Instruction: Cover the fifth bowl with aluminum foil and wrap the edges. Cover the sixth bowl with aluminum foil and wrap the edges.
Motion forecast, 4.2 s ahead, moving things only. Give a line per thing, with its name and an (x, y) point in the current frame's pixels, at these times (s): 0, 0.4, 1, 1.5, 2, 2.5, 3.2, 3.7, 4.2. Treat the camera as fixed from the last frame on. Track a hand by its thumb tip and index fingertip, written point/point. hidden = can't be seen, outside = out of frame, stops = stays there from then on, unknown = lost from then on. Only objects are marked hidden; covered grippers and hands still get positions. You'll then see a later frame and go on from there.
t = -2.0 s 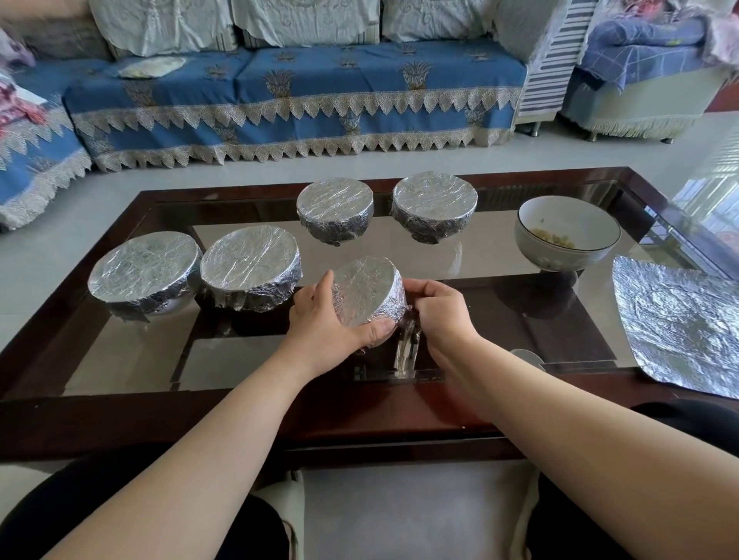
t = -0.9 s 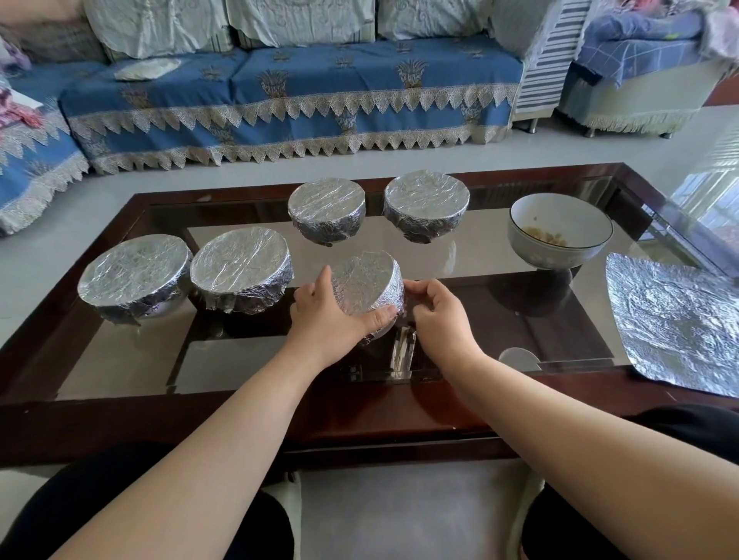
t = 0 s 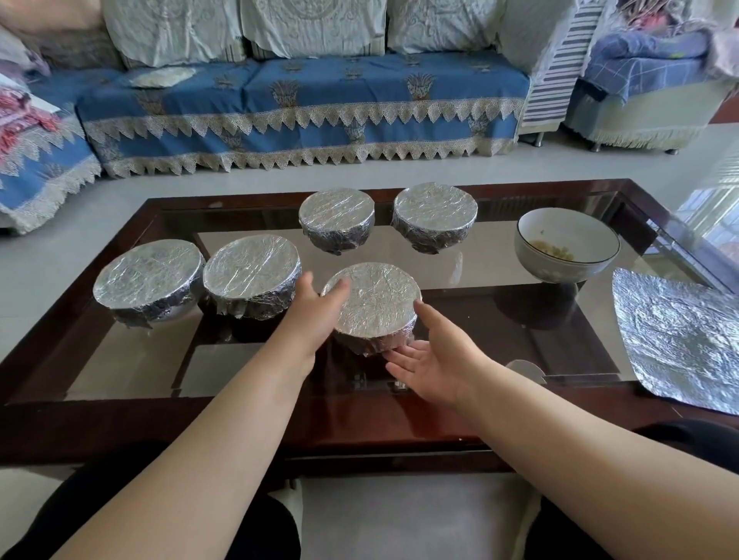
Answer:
foil-covered bowl: (373, 307) (369, 287) (402, 263) stops
white bowl with food: (566, 245) (566, 245) (566, 245) (557, 261) (491, 336) (491, 339) (498, 357) (515, 404) (515, 404)
aluminum foil sheet: (681, 338) (681, 338) (681, 338) (681, 338) (681, 338) (681, 338) (654, 326) (455, 280) (444, 321)
left hand: (348, 276)/(320, 272) (353, 295)/(359, 305) (372, 278)/(374, 285) (358, 272)/(337, 276) (424, 291)/(435, 304) (427, 324)/(427, 300) (399, 286)/(414, 316) (363, 239)/(404, 293) (420, 307)/(363, 288)
right hand: (409, 304)/(401, 341) (426, 284)/(412, 317) (540, 241)/(531, 269) (535, 263)/(529, 274) (473, 347)/(456, 364) (574, 324)/(620, 313) (608, 326)/(603, 326) (489, 340)/(478, 330) (531, 289)/(529, 287)

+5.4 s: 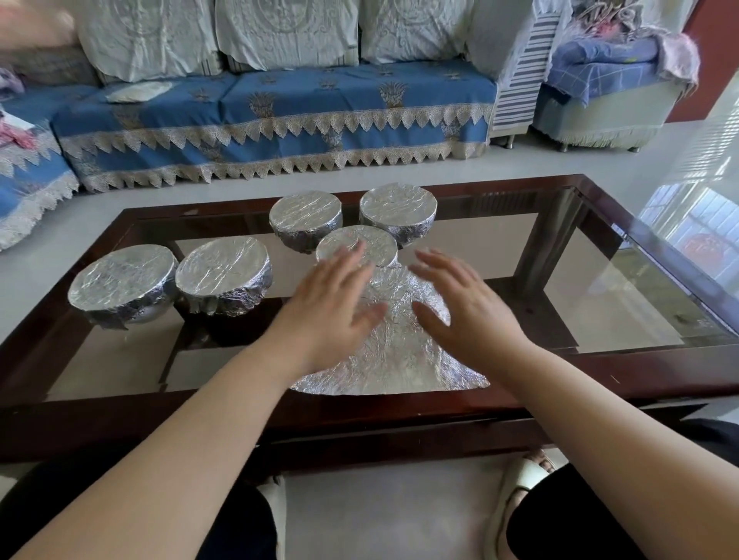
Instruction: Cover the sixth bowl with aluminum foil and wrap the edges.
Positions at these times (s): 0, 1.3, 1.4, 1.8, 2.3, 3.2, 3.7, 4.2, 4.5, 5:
white bowl with food: hidden hidden hidden (364, 338) (358, 334) (333, 340) (338, 346) (355, 343) stops
aluminum foil sheet: (394, 331) (385, 341) (385, 341) (380, 342) (373, 336) (356, 340) (358, 344) (365, 344) (370, 339) (372, 332)
left hand: (387, 303)/(371, 253) (395, 388)/(378, 292) (393, 389)/(380, 293) (374, 408)/(375, 290) (376, 397)/(341, 276) (345, 405)/(314, 297) (356, 294)/(376, 280) (361, 297)/(374, 275) (380, 379)/(377, 289) (400, 363)/(364, 287)
right hand: (412, 299)/(414, 258) (387, 388)/(384, 283) (389, 391)/(384, 283) (388, 397)/(383, 286) (387, 388)/(392, 289) (373, 392)/(395, 292) (368, 390)/(389, 297) (370, 387)/(387, 301) (386, 370)/(407, 279) (392, 362)/(385, 286)

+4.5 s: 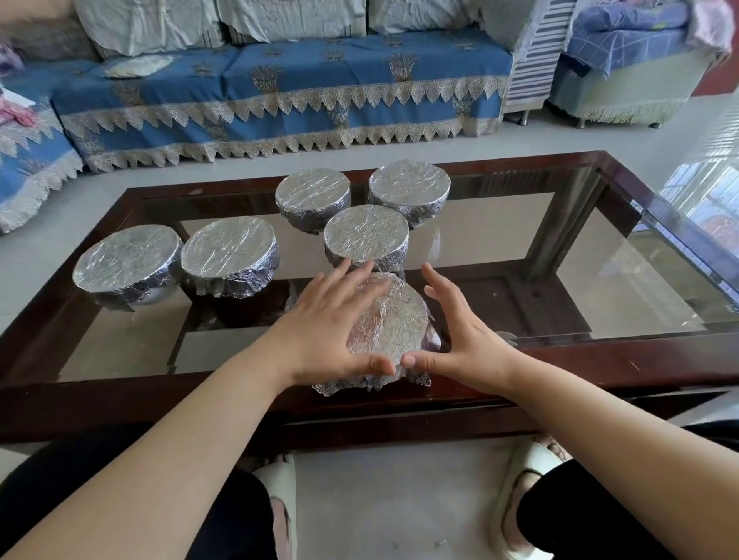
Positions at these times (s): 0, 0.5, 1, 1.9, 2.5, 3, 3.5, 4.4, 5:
left hand: (394, 365)/(390, 272) (414, 348)/(375, 269) (416, 347)/(378, 271) (416, 340)/(392, 271) (416, 337)/(392, 272) (415, 338)/(391, 272) (415, 337)/(391, 271) (416, 337)/(404, 273) (417, 334)/(410, 277)
right hand: (400, 356)/(421, 261) (405, 347)/(397, 268) (390, 308)/(396, 280) (412, 292)/(403, 283) (409, 284)/(406, 296) (419, 293)/(412, 276) (410, 287)/(396, 289) (397, 272)/(394, 288) (397, 290)/(402, 286)

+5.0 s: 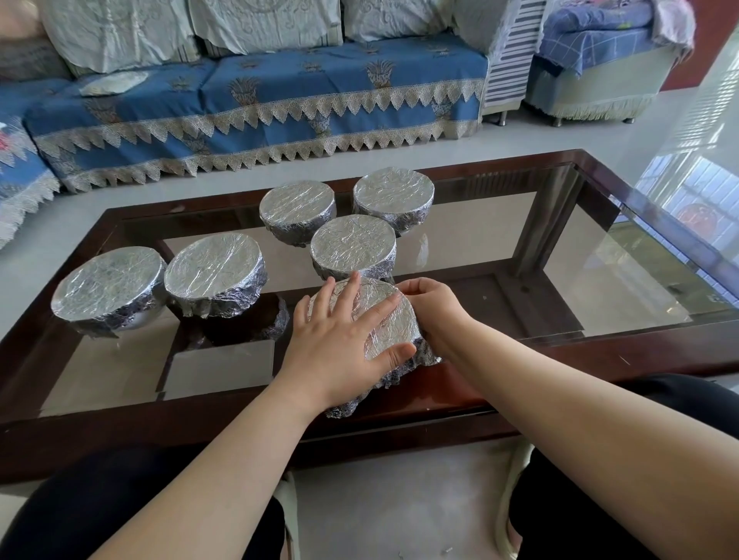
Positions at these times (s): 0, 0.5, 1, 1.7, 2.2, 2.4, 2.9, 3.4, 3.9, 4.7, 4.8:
white bowl with food: (365, 335) (362, 335) (358, 340) (352, 345) (352, 346) (352, 345) (352, 346) (351, 344) (347, 342) (339, 343) (340, 344)
aluminum foil sheet: (382, 328) (378, 326) (373, 336) (365, 336) (365, 337) (365, 337) (365, 337) (366, 336) (362, 331) (357, 339) (358, 342)
left hand: (409, 345)/(399, 287) (411, 338)/(387, 283) (406, 368)/(369, 291) (395, 364)/(356, 296) (393, 363)/(355, 296) (394, 363)/(354, 297) (395, 363)/(354, 296) (397, 361)/(354, 296) (396, 348)/(344, 295) (393, 371)/(348, 286) (394, 374)/(362, 289)
right hand: (387, 300)/(392, 296) (392, 268)/(399, 303) (382, 289)/(387, 299) (385, 297)/(365, 300) (383, 296)/(371, 313) (379, 292)/(373, 318) (378, 294)/(387, 318) (371, 309)/(371, 309) (385, 282)/(370, 306) (374, 302)/(376, 308) (374, 302)/(375, 307)

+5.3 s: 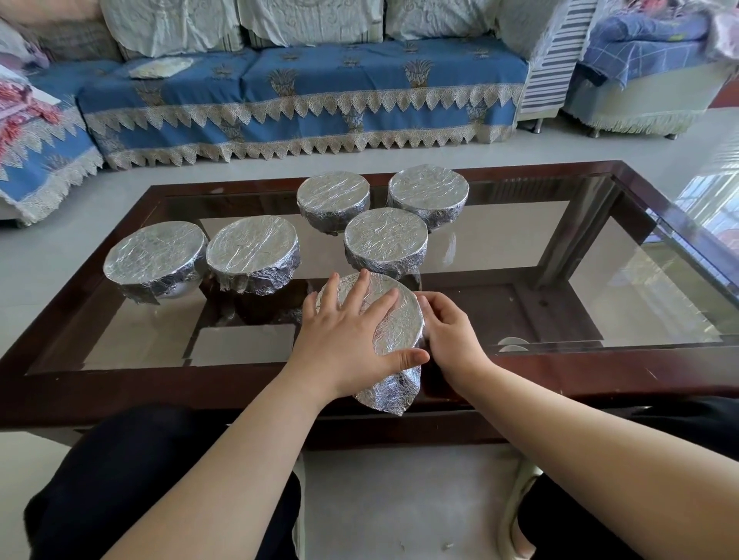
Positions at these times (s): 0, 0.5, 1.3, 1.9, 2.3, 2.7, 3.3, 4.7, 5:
left hand: (422, 354)/(394, 283) (422, 353)/(394, 283) (424, 351)/(393, 282) (420, 345)/(380, 281) (417, 359)/(379, 277) (417, 356)/(393, 283) (418, 354)/(393, 284) (415, 339)/(398, 283) (414, 340)/(397, 283)
right hand: (417, 296)/(403, 298) (402, 301)/(397, 299) (414, 283)/(408, 314) (405, 304)/(399, 305) (405, 293)/(409, 305) (408, 291)/(401, 302) (410, 298)/(398, 303) (405, 296)/(389, 295) (404, 298)/(387, 286)

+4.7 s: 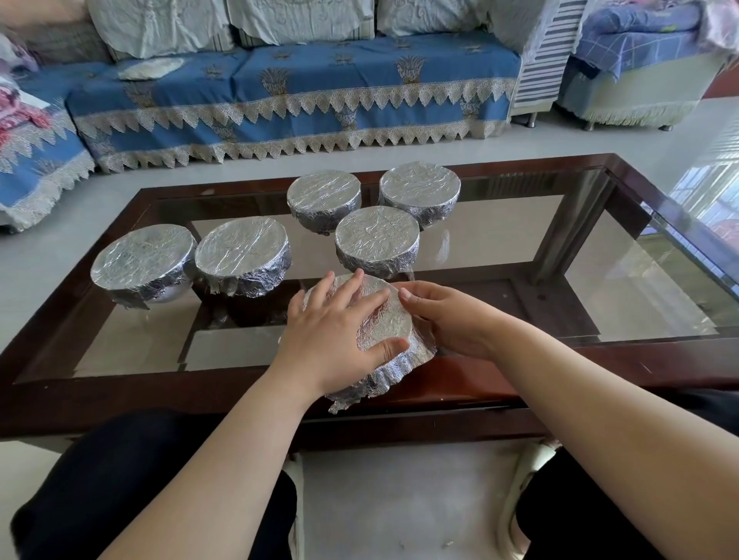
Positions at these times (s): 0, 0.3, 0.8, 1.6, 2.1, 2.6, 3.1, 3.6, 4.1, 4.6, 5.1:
left hand: (405, 339)/(388, 282) (404, 340)/(388, 283) (406, 339)/(387, 283) (407, 339)/(386, 282) (416, 333)/(377, 277) (411, 356)/(390, 282) (409, 354)/(390, 282) (410, 352)/(389, 282) (413, 350)/(389, 281) (413, 348)/(387, 280) (415, 339)/(381, 277)
right hand: (396, 295)/(380, 294) (395, 297)/(378, 285) (399, 292)/(387, 303) (402, 322)/(393, 304) (392, 293)/(395, 297) (394, 283)/(388, 294) (404, 306)/(386, 303) (398, 297)/(396, 311) (392, 303)/(391, 302) (407, 276)/(402, 302) (394, 289)/(406, 317)

